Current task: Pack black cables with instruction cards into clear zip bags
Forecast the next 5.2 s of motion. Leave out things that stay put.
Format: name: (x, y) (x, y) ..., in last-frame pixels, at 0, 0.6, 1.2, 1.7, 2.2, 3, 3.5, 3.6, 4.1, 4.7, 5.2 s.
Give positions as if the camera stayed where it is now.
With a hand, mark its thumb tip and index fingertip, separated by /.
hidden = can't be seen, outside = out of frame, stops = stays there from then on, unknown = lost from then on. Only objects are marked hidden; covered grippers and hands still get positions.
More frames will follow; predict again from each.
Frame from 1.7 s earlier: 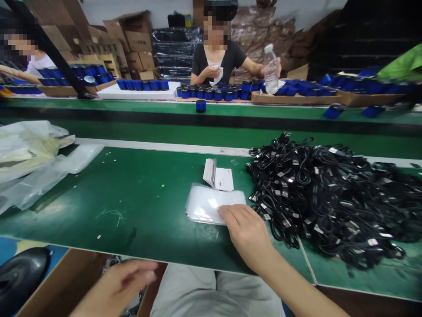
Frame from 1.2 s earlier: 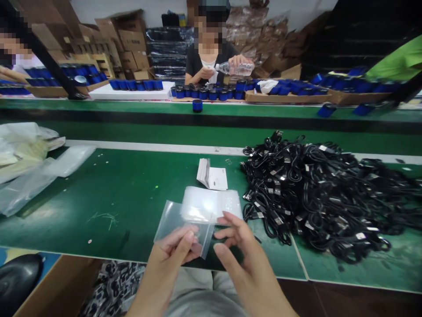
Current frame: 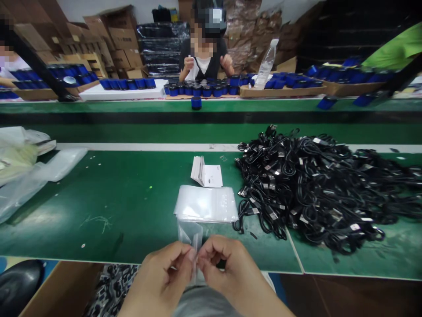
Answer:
clear zip bag: (191, 244) (185, 244) (182, 240) (180, 240) (169, 220) (177, 220) (181, 236) (192, 247) (190, 228) (190, 222) (192, 230)
white instruction card: hidden hidden hidden (205, 172) (184, 253) (194, 247) (189, 241) (192, 246) (187, 223) (185, 217) (187, 225)
coiled black cable: hidden hidden hidden hidden hidden hidden (241, 218) (241, 218) (246, 218) (240, 262) (212, 255)
left hand: (196, 253)/(193, 275) (198, 253)/(200, 270) (181, 252)/(179, 274) (178, 247)/(174, 268) (164, 228)/(167, 244) (178, 241)/(180, 255) (190, 268)/(199, 274) (193, 275)/(203, 282) (197, 253)/(200, 265) (198, 247)/(205, 251) (197, 264)/(203, 269)
right hand: (202, 261)/(198, 270) (208, 257)/(194, 262) (209, 230)/(206, 243) (200, 162)/(204, 171) (199, 254)/(207, 274) (209, 262)/(196, 255) (208, 250)/(207, 255) (204, 245)/(203, 242) (253, 216)/(242, 217) (240, 253)/(226, 254) (214, 258)/(204, 264)

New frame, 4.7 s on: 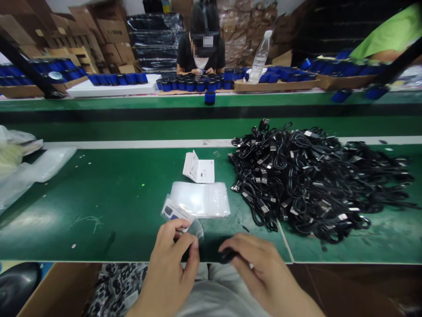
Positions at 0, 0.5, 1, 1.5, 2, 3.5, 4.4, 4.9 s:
clear zip bag: (182, 218) (184, 227) (186, 233) (185, 250) (188, 252) (197, 264) (197, 274) hidden
white instruction card: (177, 214) (179, 222) (180, 227) (179, 246) (184, 252) (195, 270) (194, 280) hidden
coiled black cable: (229, 255) (202, 250) (196, 246) (193, 256) (189, 253) (201, 268) (201, 277) hidden
left hand: (190, 243)/(197, 246) (189, 259)/(195, 264) (188, 260)/(194, 272) (195, 276)/(202, 293) (195, 255)/(189, 259) (183, 241)/(186, 253) (194, 252)/(198, 264) unknown
right hand: (231, 247)/(217, 248) (205, 253)/(196, 259) (202, 259)/(200, 274) (202, 249)/(201, 251) (206, 261)/(203, 245) (216, 244)/(218, 259) (207, 252)/(206, 265) (202, 219)/(194, 204)

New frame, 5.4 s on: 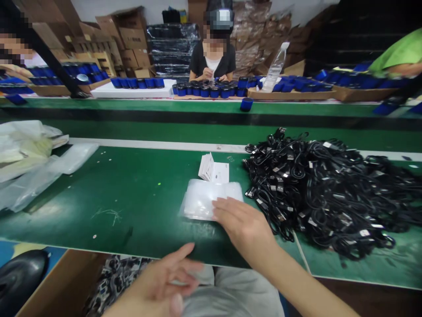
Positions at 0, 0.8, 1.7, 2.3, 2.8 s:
clear zip bag: (208, 201) (191, 229) (200, 235) (197, 236) (189, 234)
left hand: (176, 278)/(191, 249) (204, 256)/(204, 243) (212, 252)/(214, 265) (207, 253)/(204, 270) (200, 258)/(201, 272)
right hand: (216, 217)/(210, 218) (209, 242)/(217, 256) (205, 258)/(218, 267) (206, 264)/(217, 274) (212, 262)/(210, 275)

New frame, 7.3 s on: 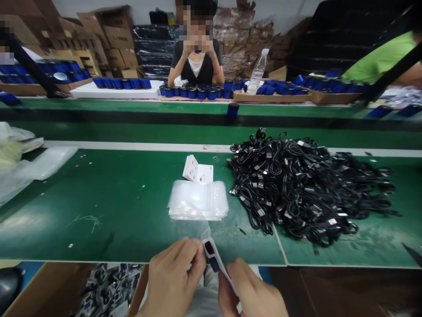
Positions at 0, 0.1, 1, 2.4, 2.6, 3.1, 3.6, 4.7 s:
clear zip bag: (196, 240) (186, 231) (186, 240) (180, 235) (182, 231) (179, 235) (184, 235) (194, 265)
white instruction card: hidden (217, 259) (184, 233) (175, 233) (177, 228) (175, 232) (181, 232) (196, 270)
coiled black cable: hidden hidden (250, 194) (212, 253) (208, 250) (196, 248) (195, 244) (189, 271)
left hand: (198, 246)/(200, 255) (203, 256)/(206, 260) (194, 246)/(196, 256) (191, 251)/(197, 250) (188, 255)/(194, 259) (186, 255)/(192, 264) (186, 259)/(193, 269) (191, 243)/(194, 253)

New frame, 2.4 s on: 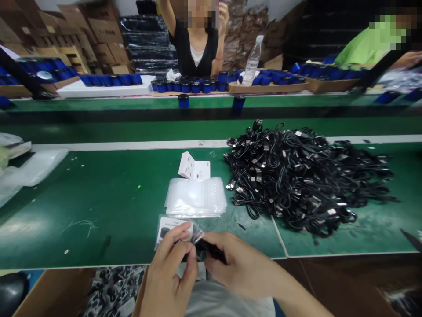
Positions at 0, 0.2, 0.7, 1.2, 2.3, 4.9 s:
clear zip bag: (179, 234) (180, 231) (177, 235) (183, 235) (194, 264) hidden
white instruction card: (173, 232) (175, 227) (173, 232) (179, 232) (196, 269) hidden
coiled black cable: (211, 251) (206, 249) (195, 247) (193, 244) (189, 270) hidden
left hand: (190, 250)/(197, 248) (187, 254)/(194, 258) (186, 255)/(191, 263) (185, 259)/(193, 268) (190, 242)/(193, 252) (166, 211)/(166, 202)
right hand: (205, 259)/(194, 264) (213, 260)/(190, 251) (202, 243)/(193, 247) (201, 259)/(190, 270) (210, 240)/(211, 250) unknown

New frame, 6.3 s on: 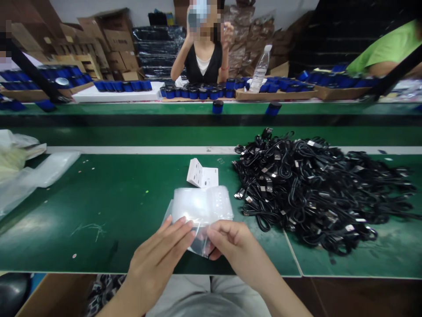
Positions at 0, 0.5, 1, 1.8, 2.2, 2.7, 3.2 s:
clear zip bag: (189, 230) (186, 244) (189, 250) (182, 251) (193, 245) (191, 249) (184, 249)
left hand: (178, 247)/(195, 236) (194, 265)/(202, 257) (197, 265)/(205, 266) (199, 259)/(202, 255) (202, 264)/(207, 269) (198, 261)/(198, 272) (181, 269)/(183, 285)
right hand: (207, 225)/(204, 243) (193, 265)/(204, 282) (195, 269)/(204, 283) (208, 256)/(206, 272) (199, 262)/(212, 277) (202, 264)/(204, 279) (208, 267)/(206, 281)

